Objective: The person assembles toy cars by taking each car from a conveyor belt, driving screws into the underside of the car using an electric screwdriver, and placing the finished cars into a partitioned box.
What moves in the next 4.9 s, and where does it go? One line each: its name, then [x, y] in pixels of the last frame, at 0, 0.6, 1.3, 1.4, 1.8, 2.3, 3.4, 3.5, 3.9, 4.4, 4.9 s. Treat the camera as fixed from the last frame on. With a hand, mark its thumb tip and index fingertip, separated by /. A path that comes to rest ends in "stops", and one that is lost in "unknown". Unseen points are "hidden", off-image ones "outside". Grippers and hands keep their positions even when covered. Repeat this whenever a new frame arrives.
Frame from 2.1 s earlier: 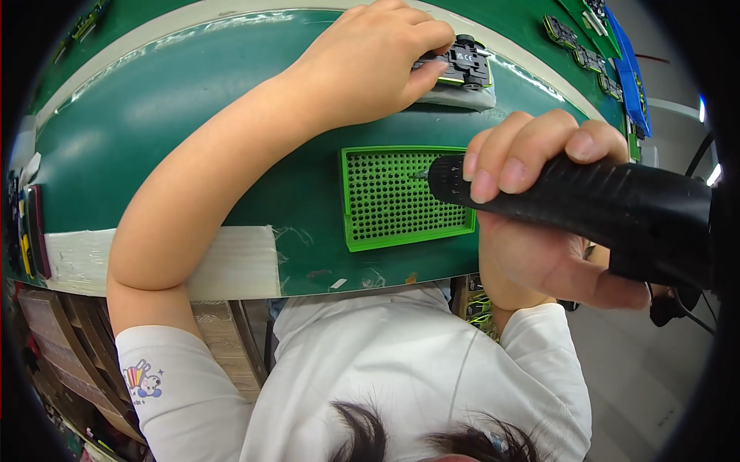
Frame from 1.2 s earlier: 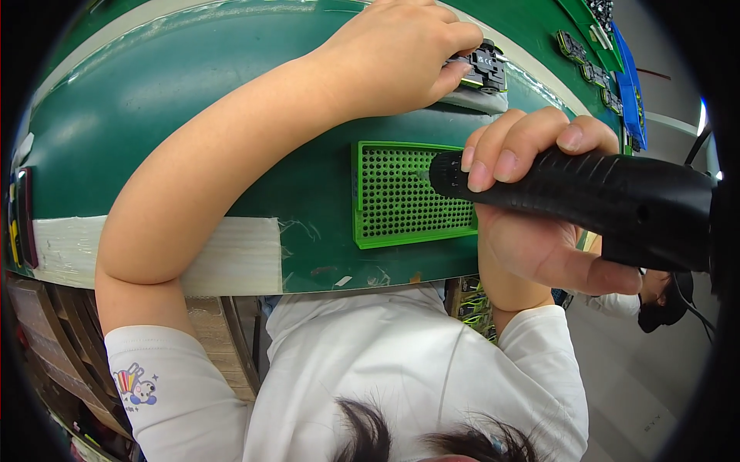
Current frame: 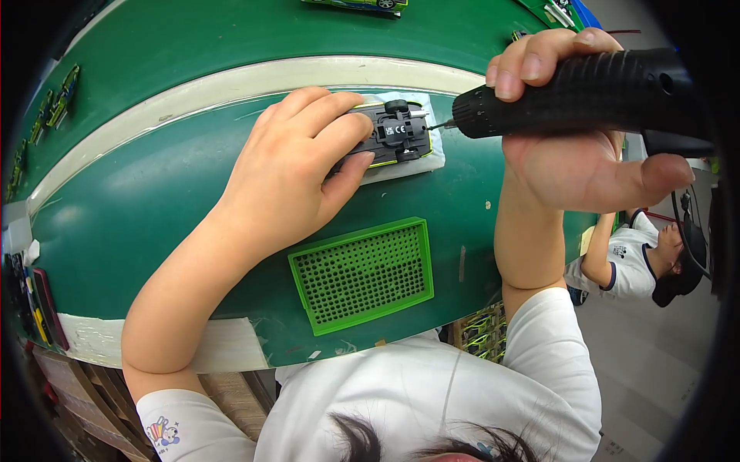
black electric screwdriver: [578, 98] [566, 87] [591, 127] [587, 220] [484, 312] [471, 307] [512, 311] [541, 288] [476, 70] [383, 56] [412, 8]
green and black toy car: [377, 135] [376, 137] [389, 133] [389, 137] [402, 136] [405, 137] [370, 131] [376, 130] [378, 137] [371, 138] [372, 135]
left hand: [354, 156]/[361, 128] [354, 159]/[360, 130] [376, 143]/[375, 124] [379, 146]/[376, 125] [393, 142]/[392, 121] [393, 141]/[394, 119] [288, 118]/[295, 76] [310, 133]/[306, 82] [338, 177]/[322, 109] [340, 178]/[317, 118] [331, 176]/[319, 105]
right hand: [680, 245]/[600, 41] [670, 232]/[532, 47] [684, 247]/[610, 65] [671, 354]/[661, 192] [579, 411]/[448, 284] [557, 395]/[415, 286] [586, 397]/[459, 277] [623, 393]/[530, 268] [694, 286]/outside [697, 268]/outside [668, 209]/[300, 7]

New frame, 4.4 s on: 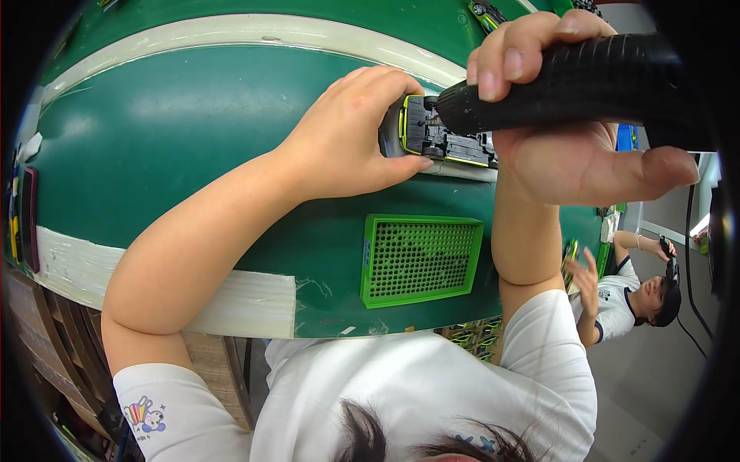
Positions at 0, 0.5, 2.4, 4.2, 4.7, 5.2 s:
black electric screwdriver: [567, 87] [589, 72] [679, 201] [651, 170] [677, 214] [671, 237]
green and black toy car: [449, 133] [448, 131] [151, 127] [194, 400] hidden hidden
green and black toy car: hidden hidden hidden hidden [600, 98] [564, 79]
left hand: [415, 158]/[416, 98] [405, 155]/[420, 88] [153, 145]/[129, 106] [173, 392]/[174, 400] [59, 139]/[49, 123] [496, 52]/[517, 48]
right hand: [687, 252]/[574, 20] [671, 221]/[549, 35] unknown

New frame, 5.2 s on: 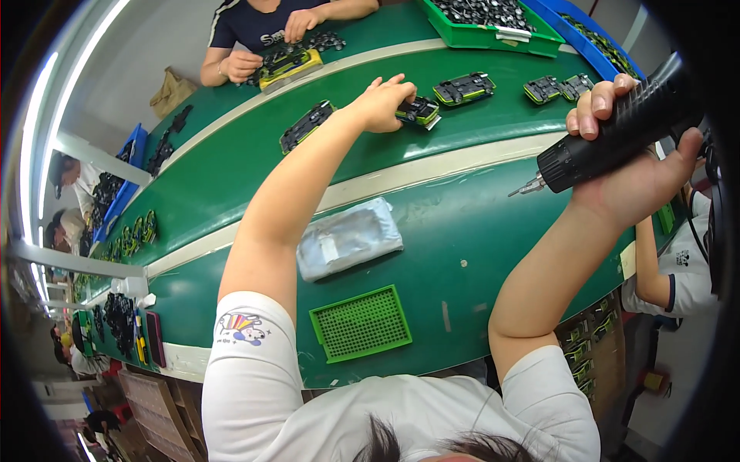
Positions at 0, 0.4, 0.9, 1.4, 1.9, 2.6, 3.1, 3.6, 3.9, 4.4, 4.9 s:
black electric screwdriver: [619, 129] [599, 127] [530, 113] [426, 262] [376, 314] [372, 321] [373, 323] [378, 277] [379, 181] [363, 177] [375, 174]
green and black toy car: [414, 110] [387, 143] [330, 248] [325, 247] [317, 258] [319, 256] [325, 249] [331, 242] [337, 238] [341, 233] [342, 233]
left hand: [397, 120]/[407, 100] [376, 162]/[372, 135] [343, 254]/[334, 230] [349, 250]/[341, 225] stops
right hand: [695, 144]/[611, 82] [663, 111]/[599, 78] [638, 118]/[546, 67] [547, 330]/[386, 227] [437, 405]/[343, 295] [427, 405]/[339, 302] [429, 409]/[340, 301] [464, 388]/[328, 250] [508, 231]/[333, 158] [472, 241]/[336, 169] [474, 196]/[342, 166]

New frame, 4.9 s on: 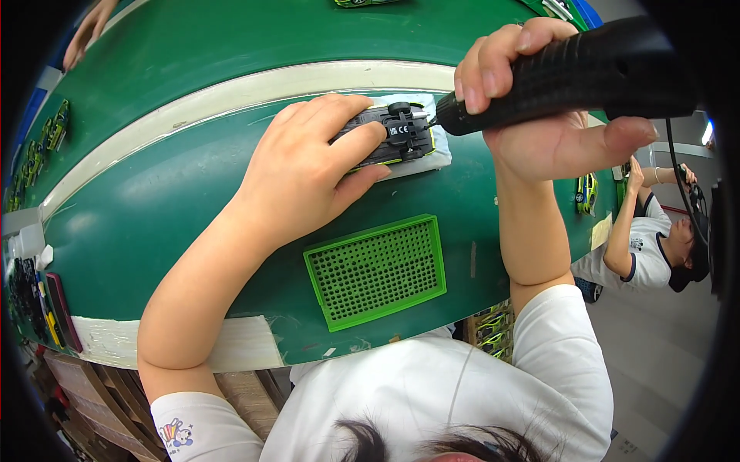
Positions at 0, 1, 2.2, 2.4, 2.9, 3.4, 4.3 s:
black electric screwdriver: [561, 81] [511, 307] [506, 305] [503, 298] [552, 258] [368, 47] [350, 40]
green and black toy car: [383, 132] [379, 130] [356, 139] [356, 139] [356, 139] [361, 140] [355, 139]
right hand: [659, 182]/[526, 40] [584, 420]/[520, 291] [555, 394]/[445, 264] [557, 394]/[440, 260] [649, 395]/[581, 216] [696, 264]/outside [661, 200]/[251, 48]

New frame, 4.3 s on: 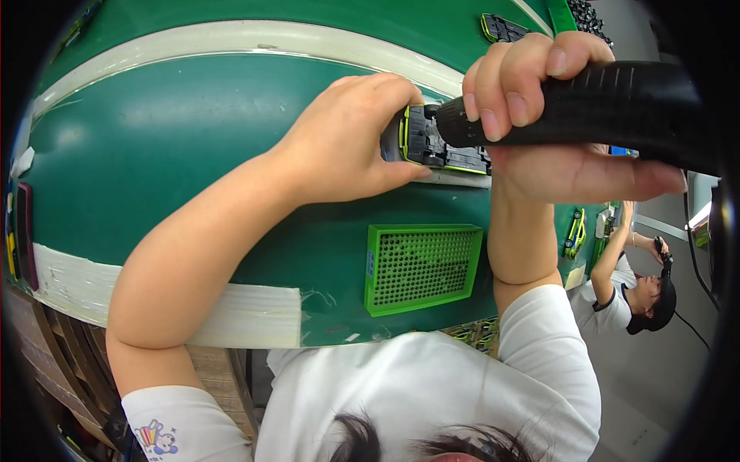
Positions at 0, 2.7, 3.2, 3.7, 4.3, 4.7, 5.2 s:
black electric screwdriver: [578, 106] hidden hidden [666, 222] [674, 241] [664, 251] [619, 194]
green and black toy car: [446, 141] [119, 422] [155, 407] hidden hidden hidden hidden
green and black toy car: hidden hidden hidden hidden [631, 131] [566, 78] [623, 187]
left hand: [407, 167]/[415, 107] [112, 419]/[110, 410] [151, 403]/[151, 413] [134, 392]/[136, 398] [434, 9]/outside [519, 71]/[523, 46] [495, 129]/[516, 92]

